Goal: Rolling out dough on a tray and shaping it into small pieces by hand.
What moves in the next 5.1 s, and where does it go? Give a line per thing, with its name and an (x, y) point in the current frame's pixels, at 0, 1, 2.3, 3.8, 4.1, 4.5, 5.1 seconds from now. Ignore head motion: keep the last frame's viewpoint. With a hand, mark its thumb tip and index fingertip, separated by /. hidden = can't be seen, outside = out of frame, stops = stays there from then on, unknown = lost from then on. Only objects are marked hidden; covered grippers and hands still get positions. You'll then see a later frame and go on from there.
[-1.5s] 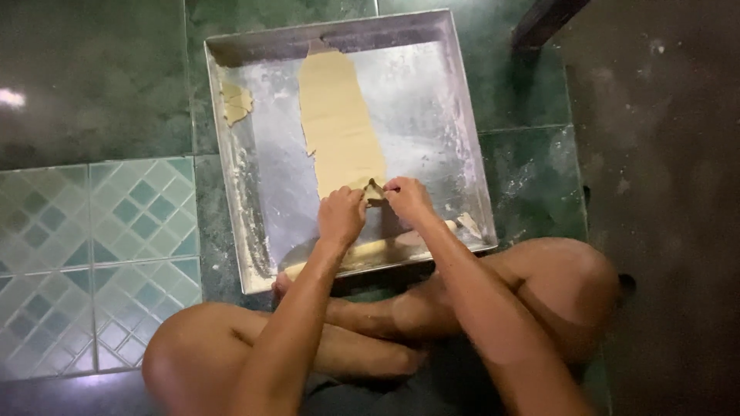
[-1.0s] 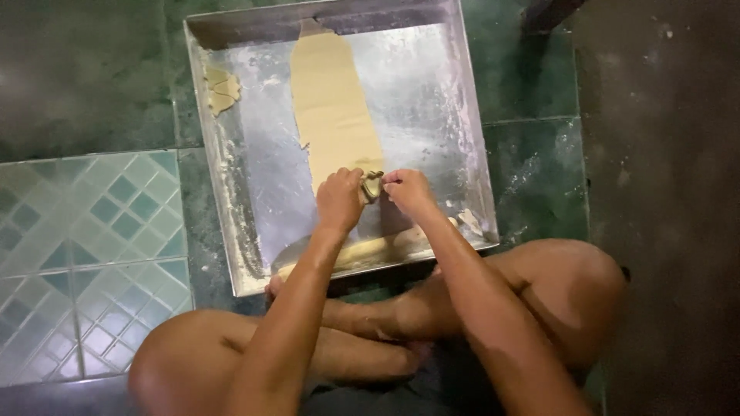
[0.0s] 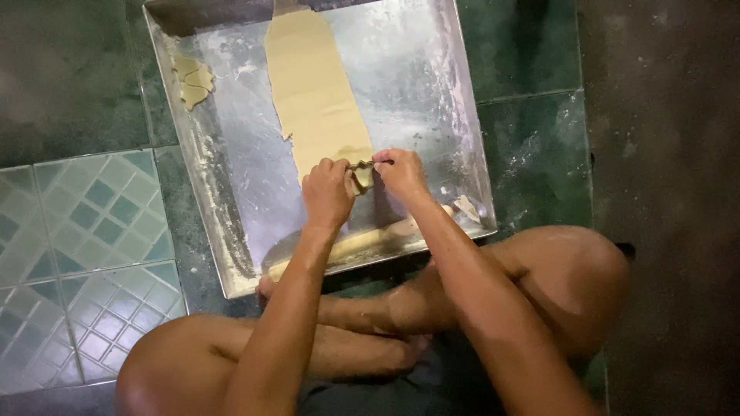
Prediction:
wooden rolling pin: (363, 242) (363, 242) (363, 242) (344, 179) (343, 169) (344, 172) (346, 202)
left hand: (349, 174)/(347, 168) (349, 175)/(347, 166) (352, 171)/(329, 150) (296, 166)/(275, 156) (287, 151)/(269, 134) (284, 151)/(272, 134) (296, 199)/(284, 195)
right hand: (381, 167)/(376, 162) (379, 168)/(375, 164) (385, 156)/(384, 153) (377, 154)/(393, 126) (376, 135)/(392, 108) (381, 136)/(396, 113) (392, 180)/(406, 161)

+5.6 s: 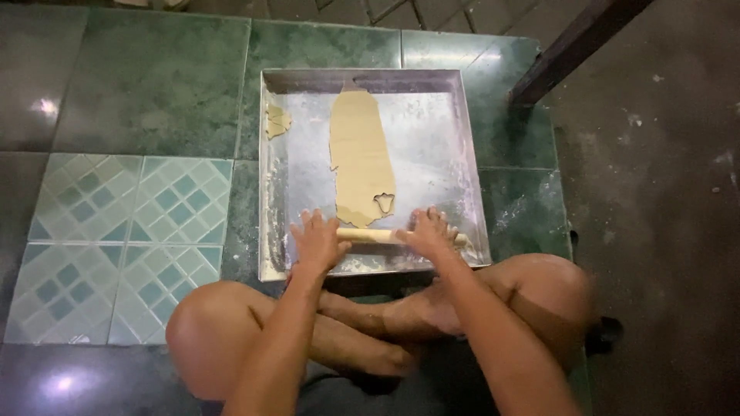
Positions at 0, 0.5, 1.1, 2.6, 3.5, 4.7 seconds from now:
wooden rolling pin: (377, 236) (382, 200) (381, 180) (388, 262) stops
left hand: (347, 247)/(336, 226) (344, 207)/(337, 188) (359, 158)/(343, 149) (386, 214)/(377, 191) (385, 212)/(376, 190) (383, 217)/(376, 196)
right hand: (397, 229)/(413, 216) (406, 212)/(408, 197) (400, 161)/(415, 149) (404, 205)/(402, 205) (430, 161)/(433, 158) (419, 168)/(421, 166)

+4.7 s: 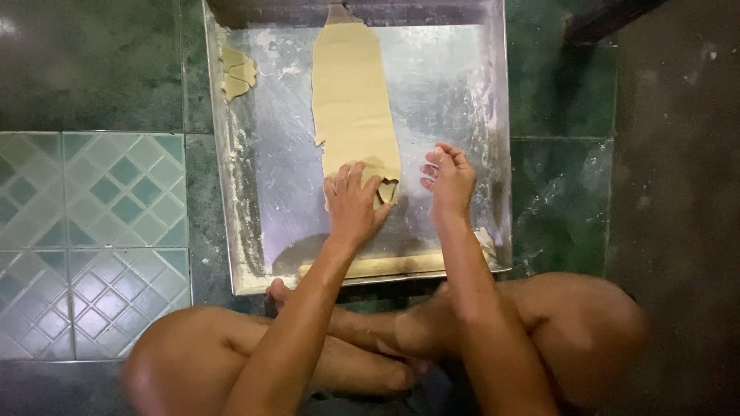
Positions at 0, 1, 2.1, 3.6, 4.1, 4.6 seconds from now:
metal cookie cutter: (387, 191) (386, 188) (358, 168) (381, 233) stops
left hand: (387, 206)/(378, 180) (386, 206)/(379, 182) (371, 182)/(352, 162) (384, 207)/(376, 194) (375, 200)/(373, 201) (376, 194)/(374, 193)
right hand: (439, 150)/(441, 146) (437, 150)/(438, 145) (420, 172)/(421, 165) (396, 190)/(398, 189) (385, 187)/(385, 187) (406, 182)/(407, 178)

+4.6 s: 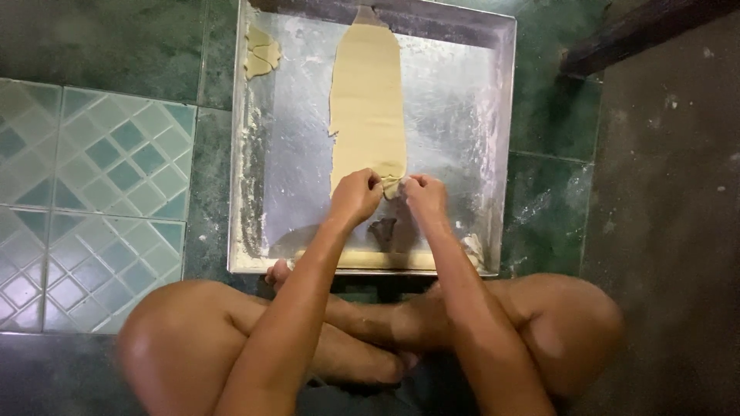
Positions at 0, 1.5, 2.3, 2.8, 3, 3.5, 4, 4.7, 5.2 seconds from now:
tulip-shaped dough cutout: (391, 187) (390, 184) (384, 178) (380, 164) (378, 160) (378, 159) (374, 159) (375, 148) (397, 159)
left hand: (381, 189)/(378, 189) (386, 187)/(383, 188) (375, 170)/(374, 170) (376, 168)/(375, 169) (374, 166)/(375, 168) (373, 166)/(374, 167) (372, 164)/(373, 164) (375, 154)/(375, 161) (401, 174)/(402, 169)
right hand: (408, 182)/(408, 180) (404, 183)/(402, 174) (395, 195)/(395, 173) (401, 193)/(389, 173) (400, 195)/(392, 179) (400, 192)/(390, 172) (396, 188)/(389, 180) (416, 153)/(410, 137) (429, 177)/(436, 159)

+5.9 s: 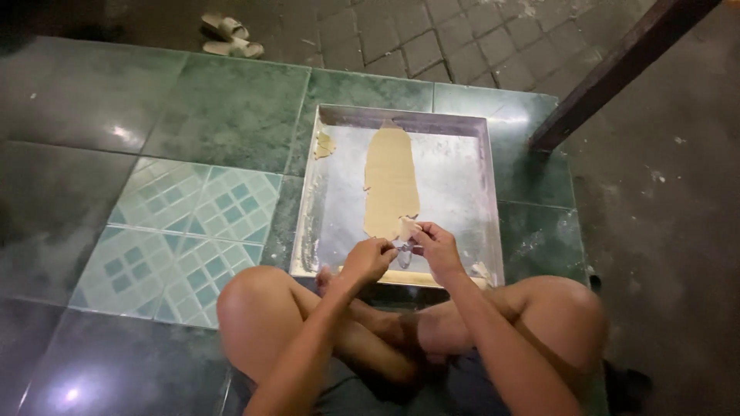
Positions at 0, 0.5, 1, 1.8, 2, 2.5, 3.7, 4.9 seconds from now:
tulip-shaped dough cutout: (407, 229) (354, 202) (312, 182) (302, 152) (299, 148) (300, 146) (308, 150) (308, 150)
left hand: (395, 253)/(394, 253) (428, 229)/(430, 213) (379, 186)/(378, 175) (369, 165)/(370, 156) (371, 164)/(371, 156) (375, 168)/(373, 159) (384, 215)/(381, 209) (373, 186)/(364, 174)
right hand: (412, 230)/(410, 227) (355, 218)/(357, 214) (330, 200)/(339, 198) (311, 164)/(315, 160) (309, 160)/(310, 158) (308, 158)/(311, 157) (388, 248)/(391, 257) (401, 227)/(405, 228)

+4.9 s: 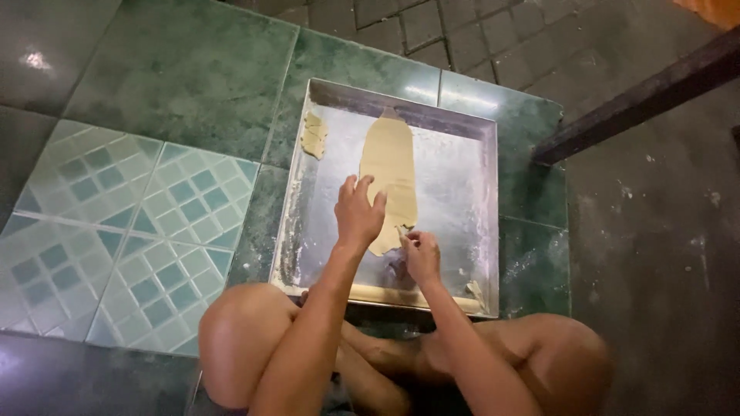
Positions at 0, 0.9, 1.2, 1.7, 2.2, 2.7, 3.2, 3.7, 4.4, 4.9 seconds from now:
metal cookie cutter: (398, 268) (398, 268) (399, 262) (404, 233) (404, 236) (404, 235) (406, 237) (407, 241) (412, 238) (419, 241)
left hand: (384, 196)/(373, 181) (374, 241)/(379, 235) (375, 239)/(379, 226) (377, 231)/(378, 222) (382, 233)/(378, 223) (383, 232)/(378, 222) (381, 232)/(377, 221) (383, 232)/(378, 221) (383, 229)/(377, 219) (378, 223)/(374, 216)
right hand: (404, 238)/(407, 239) (402, 264)/(405, 257) (407, 262)/(408, 259) (413, 238)/(419, 233) (399, 250)/(406, 228) (397, 246)/(405, 229) (399, 246)/(408, 233) (400, 246)/(410, 234) (407, 241)/(416, 232) (410, 247)/(413, 241)

